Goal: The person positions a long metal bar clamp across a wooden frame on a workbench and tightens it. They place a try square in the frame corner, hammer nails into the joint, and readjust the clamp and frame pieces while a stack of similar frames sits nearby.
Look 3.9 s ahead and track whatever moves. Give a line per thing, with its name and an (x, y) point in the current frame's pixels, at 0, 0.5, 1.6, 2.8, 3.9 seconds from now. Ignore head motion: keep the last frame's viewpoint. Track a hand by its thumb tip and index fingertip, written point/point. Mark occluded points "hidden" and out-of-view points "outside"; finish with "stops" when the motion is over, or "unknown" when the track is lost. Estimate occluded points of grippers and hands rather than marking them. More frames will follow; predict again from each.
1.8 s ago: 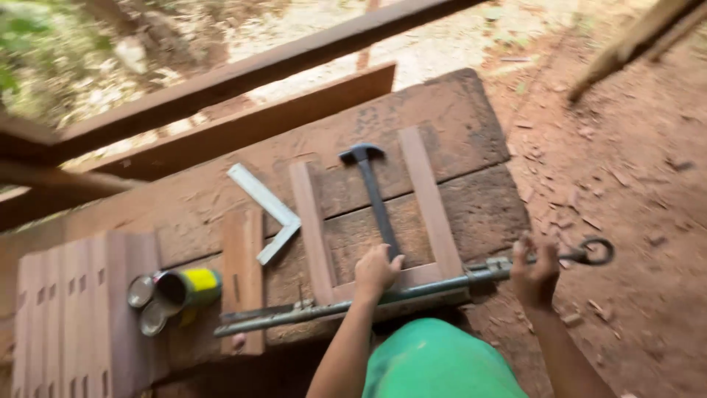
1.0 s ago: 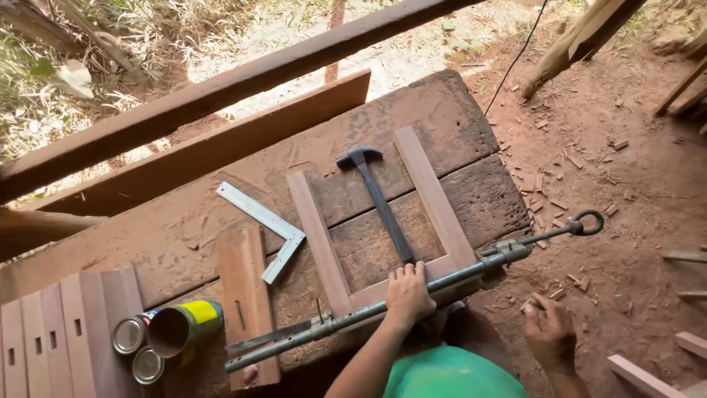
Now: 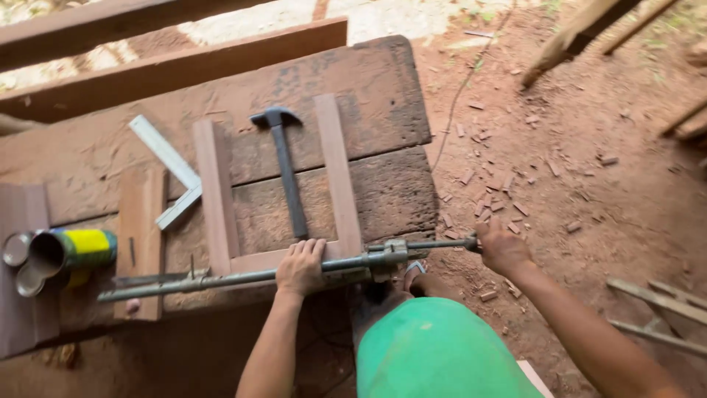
long metal bar clamp: (304, 269) (316, 271) (317, 267) (317, 272) (319, 266)
left hand: (335, 269)/(321, 239) (332, 267)/(328, 241) (322, 265)/(323, 247) (323, 276)/(304, 269) (322, 277)/(300, 268)
right hand: (489, 246)/(483, 233) (498, 263)/(494, 254) (491, 219)/(491, 240) (502, 234)/(508, 235) (504, 236)/(500, 243)

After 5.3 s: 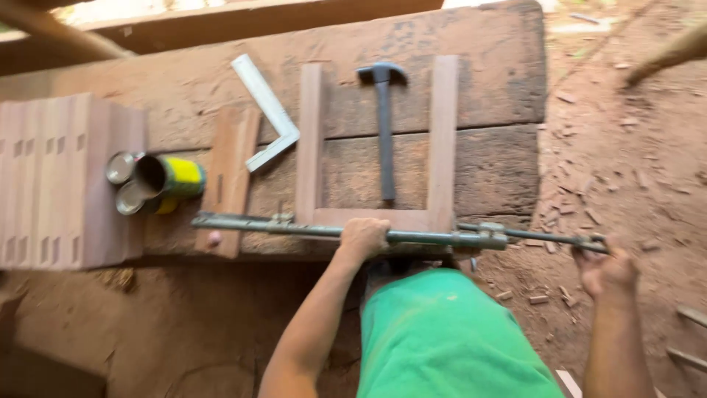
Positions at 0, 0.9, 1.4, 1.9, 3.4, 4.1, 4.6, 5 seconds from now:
right hand: (617, 237)/(605, 240) (600, 225)/(615, 236) (600, 234)/(599, 239) (604, 235)/(608, 228) (590, 244)/(591, 242) (614, 240)/(609, 235) (613, 234)/(610, 231) (608, 231)/(599, 240)

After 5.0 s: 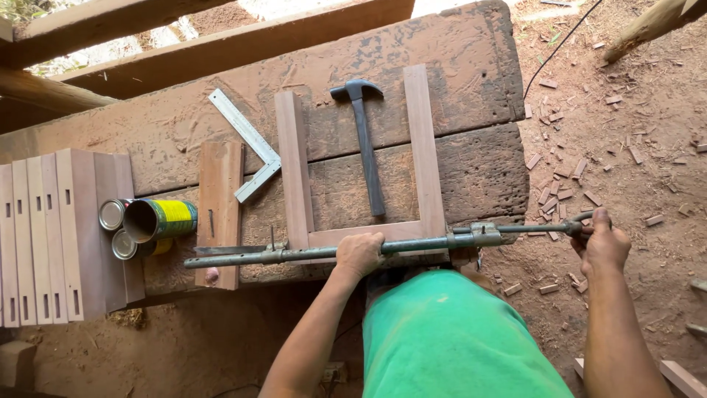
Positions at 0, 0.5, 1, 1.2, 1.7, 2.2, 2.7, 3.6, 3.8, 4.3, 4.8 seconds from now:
long metal bar clamp: (392, 247) (410, 246) (408, 246) (412, 245) (401, 246) (400, 248) (405, 249) (402, 241) (390, 248) (387, 245) (395, 245)
left hand: (390, 250)/(373, 247) (384, 249)/(376, 248) (382, 249)/(372, 248) (383, 248)/(373, 248) (386, 249)/(372, 247) (386, 250)/(372, 250) (387, 249)/(374, 249) (395, 251)/(375, 247) (398, 260)/(381, 250) (405, 254)/(384, 246) (403, 248)/(382, 240)
right hand: (605, 212)/(597, 222) (611, 215)/(602, 211) (593, 220)/(588, 210) (608, 224)/(600, 213) (615, 211)/(610, 221) (617, 212)/(607, 210) (624, 227)/(611, 217) (619, 197)/(607, 204) (625, 210)/(595, 202) (615, 213)/(607, 211) (631, 224)/(611, 209)

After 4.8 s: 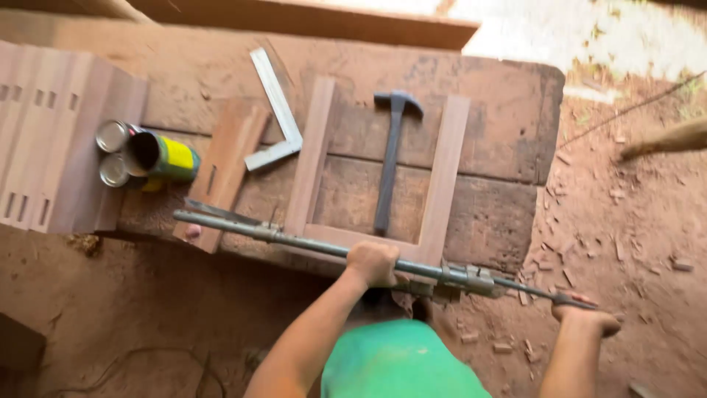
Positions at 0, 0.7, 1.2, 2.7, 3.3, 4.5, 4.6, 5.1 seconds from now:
long metal bar clamp: (392, 263) (386, 259) (382, 252) stops
metal try square: (281, 111) (281, 111) (281, 111) (410, 170) (410, 170) (356, 161) (353, 163) (330, 176)
left hand: (401, 268)/(383, 255) (401, 271)/(381, 257) (378, 242)/(367, 225) (393, 211)/(387, 205) (394, 215)/(386, 208) (272, 204)/(265, 193) (271, 220)/(262, 202) (296, 252)/(278, 214)
right hand: (614, 317)/(600, 297) (590, 292)/(580, 293) (580, 330)/(563, 328) (461, 378)/(458, 380) (455, 373)/(453, 379) (337, 214)/(351, 202) (345, 220)/(352, 207) (339, 225)/(341, 216)

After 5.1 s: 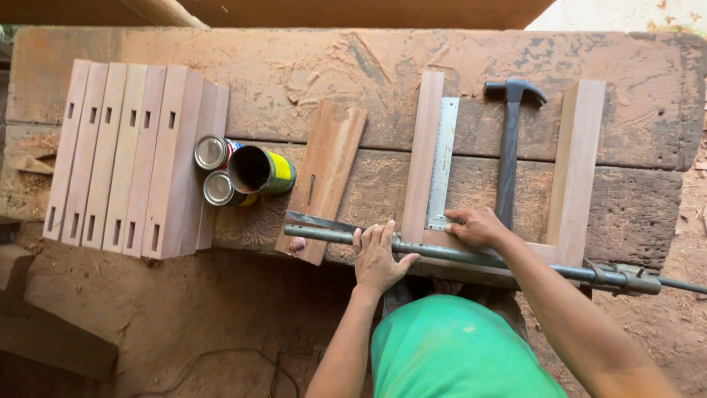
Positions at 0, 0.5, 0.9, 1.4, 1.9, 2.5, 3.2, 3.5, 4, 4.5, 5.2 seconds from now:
metal try square: (441, 177) (443, 173) (459, 158) (400, 138) (384, 127) stops
black claw hammer: (509, 144) (509, 144) (509, 144) (509, 144) (527, 133) (610, 382) (497, 349) (490, 358) (499, 317) (500, 311) (506, 301)
left hand: (416, 261)/(391, 222) (417, 256)/(402, 222) (421, 261)/(401, 225) (388, 183)/(391, 170) (391, 167)/(378, 145) (421, 275)/(426, 237) (412, 232)/(413, 219) (431, 209)/(401, 178) (436, 208)/(411, 190) stops
right hand: (449, 228)/(443, 216) (452, 224)/(446, 211) (461, 212)/(458, 199) (423, 196)/(424, 183) (521, 188)/(544, 168) (583, 361)/(587, 366) (483, 362)/(487, 344) (459, 347)/(469, 328) (468, 317)/(473, 299) (468, 316)/(472, 300) (469, 310)/(474, 294)

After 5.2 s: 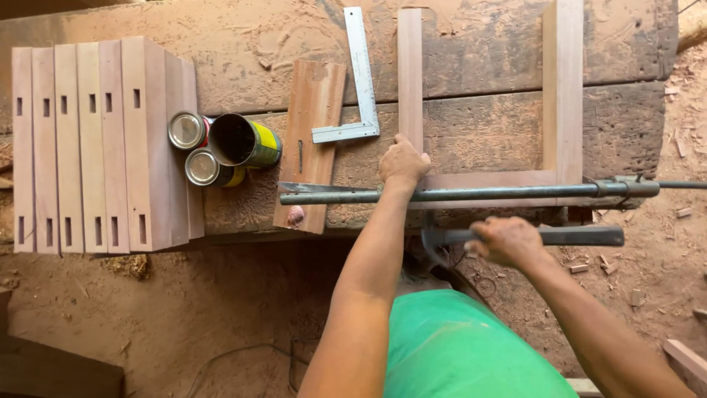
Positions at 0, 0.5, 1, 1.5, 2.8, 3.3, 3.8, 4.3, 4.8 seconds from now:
black claw hammer: (508, 237) (542, 311) (528, 330) (562, 318) (624, 235) (575, 211) (584, 202) (578, 209) (576, 206)
open tin can with yellow and green label: (244, 142) (244, 142) (244, 142) (244, 142) (244, 142) (244, 142) (244, 142) (220, 126) (344, 151)
left hand: (426, 156)/(401, 147) (420, 189)/(417, 195) (415, 217)/(393, 213) (400, 226)/(393, 221) (511, 195)/(508, 169) (321, 148)/(323, 146) (233, 166)/(218, 152) (247, 147)/(243, 146) (350, 169)/(347, 168)
right hand: (473, 253)/(475, 237) (516, 304)/(519, 295) (519, 334)/(518, 341) (548, 318)/(549, 317) (592, 246)/(584, 247) (557, 229)/(557, 233) (552, 224)/(560, 173) (547, 232)/(556, 179) (549, 226)/(549, 176)

